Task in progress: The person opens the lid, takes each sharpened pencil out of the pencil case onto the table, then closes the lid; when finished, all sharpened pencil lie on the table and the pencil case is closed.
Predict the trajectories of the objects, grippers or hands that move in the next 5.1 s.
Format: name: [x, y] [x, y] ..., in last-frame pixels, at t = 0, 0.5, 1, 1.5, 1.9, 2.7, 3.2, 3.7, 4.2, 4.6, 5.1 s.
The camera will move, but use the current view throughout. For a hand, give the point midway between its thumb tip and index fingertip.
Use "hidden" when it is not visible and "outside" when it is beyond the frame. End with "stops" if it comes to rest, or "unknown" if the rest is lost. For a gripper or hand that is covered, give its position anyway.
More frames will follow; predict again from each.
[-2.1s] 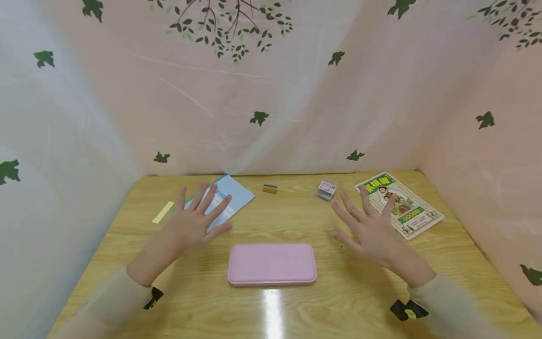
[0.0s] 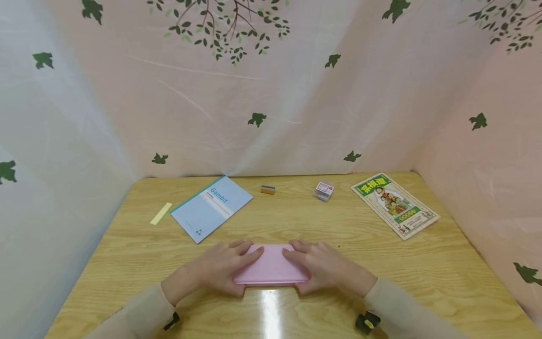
pink pencil case: [271, 266] [271, 264] [270, 262] [271, 261] [270, 251] [270, 244] stops
left hand: [257, 268] [256, 267] [254, 264] [245, 258] [238, 243] [237, 241] stops
right hand: [290, 269] [290, 266] [290, 259] [297, 240] [304, 216] [307, 232] [308, 240] [306, 232] [287, 246] stops

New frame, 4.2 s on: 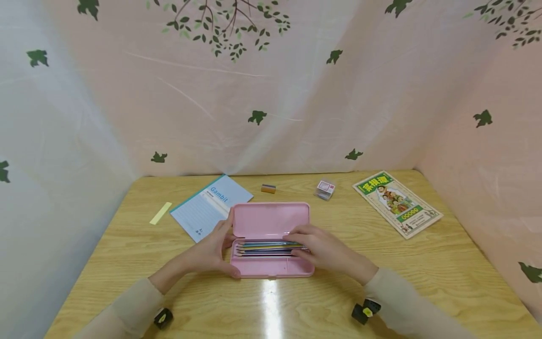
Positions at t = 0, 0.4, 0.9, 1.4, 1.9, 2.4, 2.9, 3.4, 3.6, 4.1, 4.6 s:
yellow pencil: [273, 249] [273, 249] [273, 249] [273, 249] [273, 248] [275, 246] [305, 231] [346, 212] [353, 212] [357, 219] [354, 222]
right hand: [288, 246] [287, 248] [288, 248] [288, 249] [287, 250] [292, 245] [320, 232] [356, 215] [365, 215] [367, 221] [366, 222]

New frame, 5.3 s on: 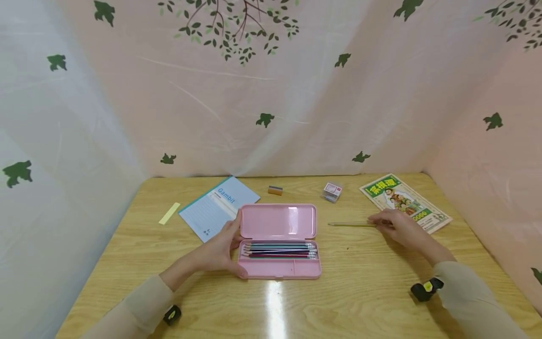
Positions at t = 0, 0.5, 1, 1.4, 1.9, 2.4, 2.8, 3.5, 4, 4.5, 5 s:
black pencil: hidden hidden hidden hidden hidden hidden hidden hidden [279, 250] [282, 244] [305, 239]
right hand: [373, 223] [368, 213] [320, 234] [301, 250] [297, 254] [295, 249] [295, 251] [295, 251] [296, 251] [301, 245] [323, 239]

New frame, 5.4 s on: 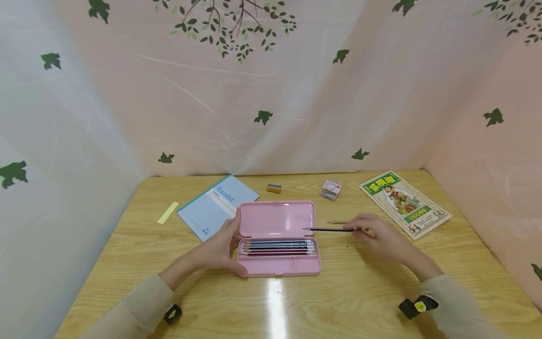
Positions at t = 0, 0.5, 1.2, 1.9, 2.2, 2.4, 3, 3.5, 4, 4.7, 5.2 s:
black pencil: [337, 230] [361, 225] [359, 228] [359, 229] [361, 230] [360, 229] [363, 229] [367, 230] stops
right hand: [349, 231] [373, 228] [374, 229] [374, 228] [374, 228] [374, 228] [374, 228] [365, 224] [331, 231] [294, 242] [294, 248]

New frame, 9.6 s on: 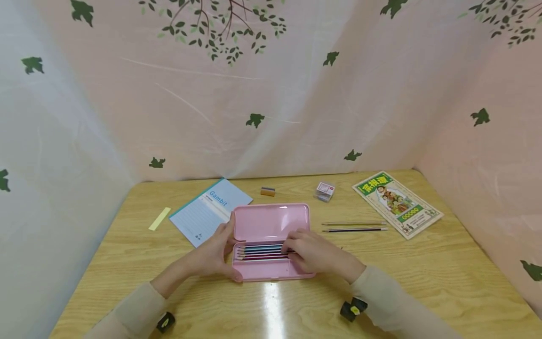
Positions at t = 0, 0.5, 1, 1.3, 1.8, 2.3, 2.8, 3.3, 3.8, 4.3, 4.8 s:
dark blue pencil: hidden hidden hidden hidden [273, 248] [278, 245] [314, 232] [358, 233] stops
right hand: [286, 252] [284, 247] [285, 252] [286, 252] [285, 251] [292, 245] [326, 235] [363, 235] [370, 237] stops

